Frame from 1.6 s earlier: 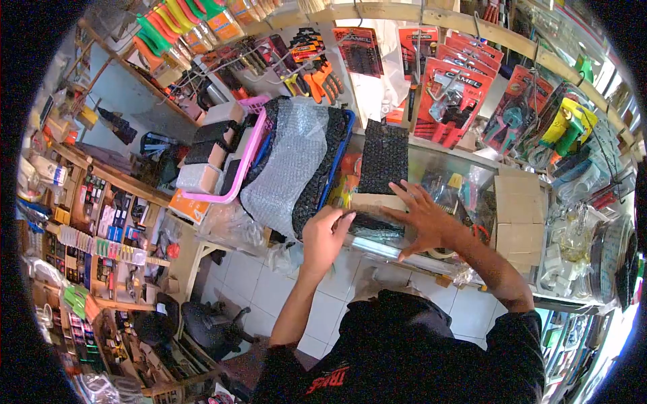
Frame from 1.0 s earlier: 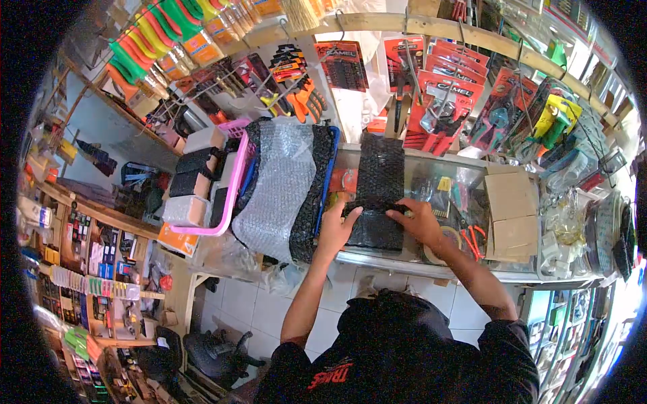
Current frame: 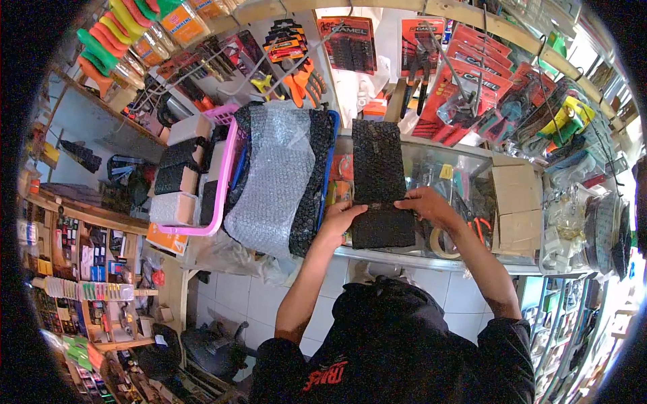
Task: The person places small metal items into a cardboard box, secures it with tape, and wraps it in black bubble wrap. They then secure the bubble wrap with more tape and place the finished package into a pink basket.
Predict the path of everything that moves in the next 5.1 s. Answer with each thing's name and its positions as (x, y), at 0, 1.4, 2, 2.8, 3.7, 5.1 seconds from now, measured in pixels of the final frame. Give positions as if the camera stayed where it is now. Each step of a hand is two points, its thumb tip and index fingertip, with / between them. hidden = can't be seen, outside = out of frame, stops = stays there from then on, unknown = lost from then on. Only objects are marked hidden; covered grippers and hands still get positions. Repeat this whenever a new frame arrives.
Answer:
black bubble wrap sheet: (380, 187) (380, 188) (382, 177) (383, 194) (383, 200) (378, 194)
left hand: (366, 206)/(366, 210) (393, 252)/(391, 207) (385, 237)/(383, 189) (383, 189)/(388, 177) (388, 168)/(388, 173) (389, 167)/(389, 164)
right hand: (397, 205)/(404, 210) (398, 211)/(406, 197) (390, 254)/(387, 224) (390, 247)/(392, 218) (388, 218)/(390, 200) (369, 230)/(367, 195)

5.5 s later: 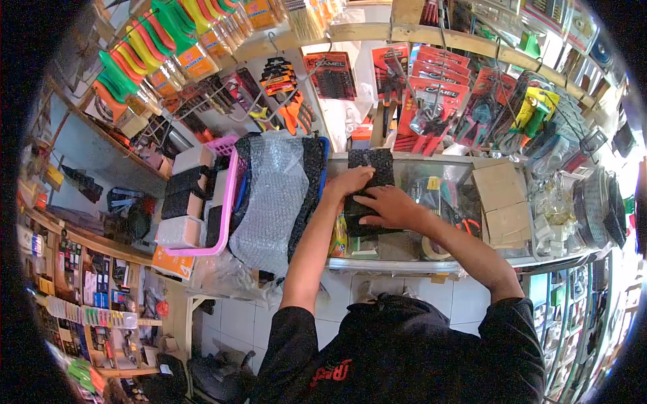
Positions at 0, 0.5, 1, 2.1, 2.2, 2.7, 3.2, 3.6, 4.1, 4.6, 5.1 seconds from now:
black bubble wrap sheet: (362, 202) (372, 203) (373, 202) (382, 242) (379, 241) (382, 235) (379, 215) (377, 213) (362, 214) (363, 209) (367, 222)
left hand: (371, 175)/(374, 174) (369, 165)/(373, 173) (369, 163)/(368, 173) (367, 201)/(374, 196) (364, 200)/(373, 196) (366, 215)/(370, 202) (368, 217)/(371, 205) (340, 191)/(358, 187) (364, 189)/(359, 180) (360, 194)/(359, 190) (361, 199)/(356, 194)
right hand: (362, 224)/(357, 198) (360, 198)/(357, 185) (350, 188)/(357, 177) (368, 232)/(374, 220) (367, 230)/(372, 217) (368, 224)/(369, 209) (377, 267)/(375, 237) (368, 254)/(371, 223) (361, 230)/(369, 206) (360, 227)/(368, 203) (373, 252)/(373, 213)

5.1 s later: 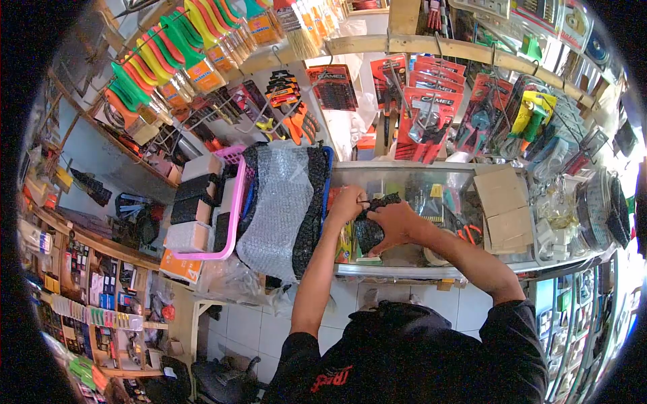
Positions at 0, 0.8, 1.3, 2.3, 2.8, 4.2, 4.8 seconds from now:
black bubble wrap sheet: (370, 228) (385, 234) (391, 256) (380, 229) (392, 228) (398, 240) (392, 241)
roll of clear tape: (437, 255) (437, 255) (437, 255) (437, 255) (437, 255) (480, 258) (500, 306)
left hand: (364, 207)/(359, 201) (369, 252)/(374, 239) (373, 275)/(378, 269) (384, 248)/(395, 229) (388, 245)/(394, 232) (429, 271)/(427, 246) (503, 320)/(510, 275)
right hand: (375, 258)/(376, 220) (383, 261)/(383, 250) (403, 254)/(399, 228) (376, 248)/(390, 205) (375, 261)/(396, 230) (482, 285)/(490, 274) (496, 327)/(505, 323)

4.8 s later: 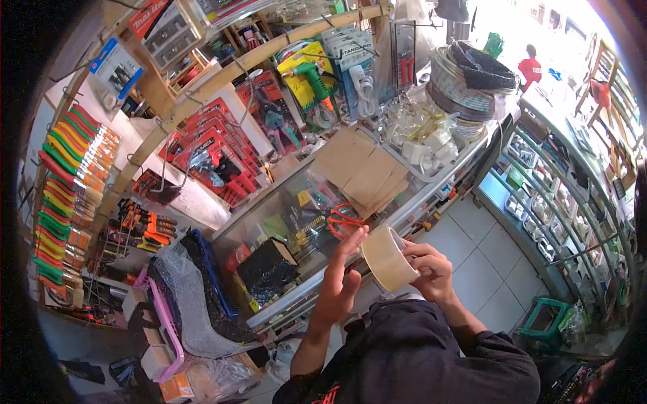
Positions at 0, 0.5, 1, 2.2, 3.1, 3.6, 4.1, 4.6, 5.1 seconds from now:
roll of clear tape: (389, 258) (381, 286) (388, 279) (372, 304) (382, 314) (392, 316) (372, 317) (367, 323) (373, 327)
orange-handled scissors: (339, 219) (339, 219) (339, 219) (339, 219) (339, 219) (339, 219) (339, 219) (335, 220) (325, 206)
left hand: (363, 280)/(359, 229) (393, 321)/(349, 257) (374, 275)/(372, 247) (356, 274)/(357, 275) (349, 299)/(356, 302) (362, 312)/(363, 309) (360, 303)/(358, 302) (354, 308)/(351, 307) (359, 312)/(357, 309)
right hand: (401, 279)/(406, 269) (394, 297)/(390, 290) (400, 308)/(396, 292) (393, 324)/(389, 316) (408, 321)/(394, 319) (416, 306)/(404, 311) (385, 301)/(369, 306) (346, 235)/(346, 229) (329, 222)/(329, 211)

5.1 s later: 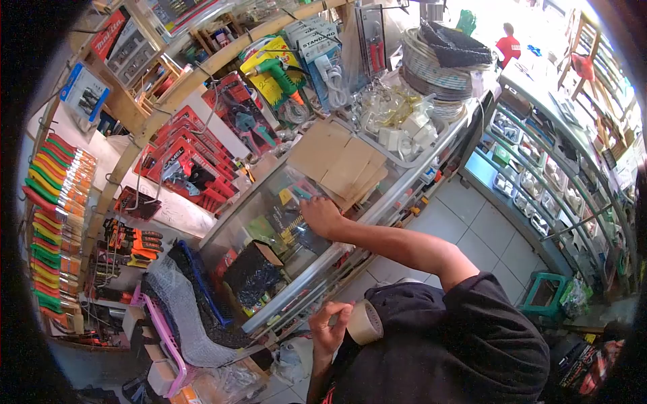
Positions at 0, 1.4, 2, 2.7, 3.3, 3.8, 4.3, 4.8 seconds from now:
roll of clear tape: (364, 322) (362, 328) (360, 333) (351, 336) (339, 337) (328, 338) (318, 332) (311, 328)
orange-handled scissors: (306, 202) (415, 281) (386, 305) (372, 311) (355, 312) (341, 313) (333, 304) (328, 300)
left hand: (348, 308)/(346, 305) (340, 309)/(340, 311) (334, 315)/(337, 318) (332, 319)/(331, 320) (320, 318)/(320, 320) (307, 316)/(311, 319) (284, 309)/(302, 310) (278, 307)/(295, 296)
right hand: (311, 218)/(309, 207) (411, 296)/(403, 282) (394, 323)/(382, 297) (384, 336)/(368, 301) (366, 337)/(350, 301) (350, 322)/(341, 303) (345, 328)/(334, 295) (341, 328)/(328, 291)

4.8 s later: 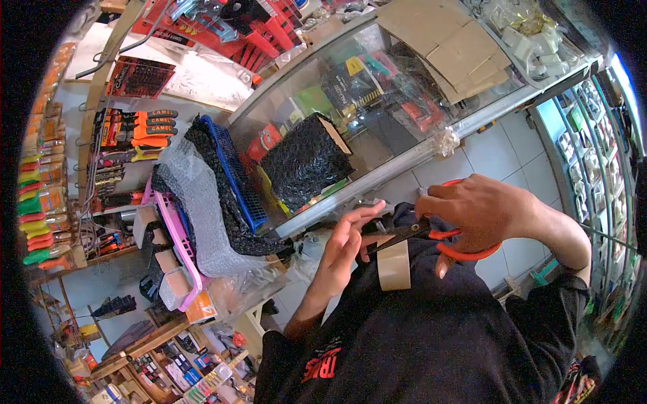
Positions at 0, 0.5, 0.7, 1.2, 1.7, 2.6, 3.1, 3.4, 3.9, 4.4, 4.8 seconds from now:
black bubble wrap sheet: (305, 161) (305, 161) (305, 161) (305, 161) (305, 161) (305, 161) (305, 161) (305, 161) (305, 161) (302, 156) (288, 144)
small cardboard box: (335, 135) (335, 135) (335, 135) (335, 135) (335, 135) (335, 135) (335, 135) (335, 135) (335, 135) (329, 132) (306, 117)
roll of clear tape: (393, 265) (393, 264) (394, 263) (409, 257) (415, 203) (387, 150) stops
orange-handled scissors: (433, 231) (431, 230) (432, 231) (467, 200) (410, 126) (410, 104) stops
cut strip of clear tape: hidden hidden hidden hidden hidden (462, 164) (454, 182) (447, 205) (461, 189) (456, 195) (437, 195)
left hand: (354, 230)/(374, 209) (377, 231)/(379, 224) (379, 230)/(379, 229) (392, 240)/(386, 216) (429, 234)/(404, 164) (425, 256)/(420, 153) (451, 278)/(444, 185) (444, 282)/(440, 194) (354, 193)/(317, 164) (297, 190)/(299, 164) (279, 179)/(278, 156)
right hand: (441, 277)/(428, 214) (442, 262)/(428, 208) (442, 261)/(427, 208) (465, 237)/(462, 184) (414, 122)/(421, 114) (443, 130)/(432, 120) (474, 188)/(468, 161) (460, 196)/(451, 168) (450, 183)/(461, 165) (442, 187)/(449, 171) (430, 188)/(438, 172)

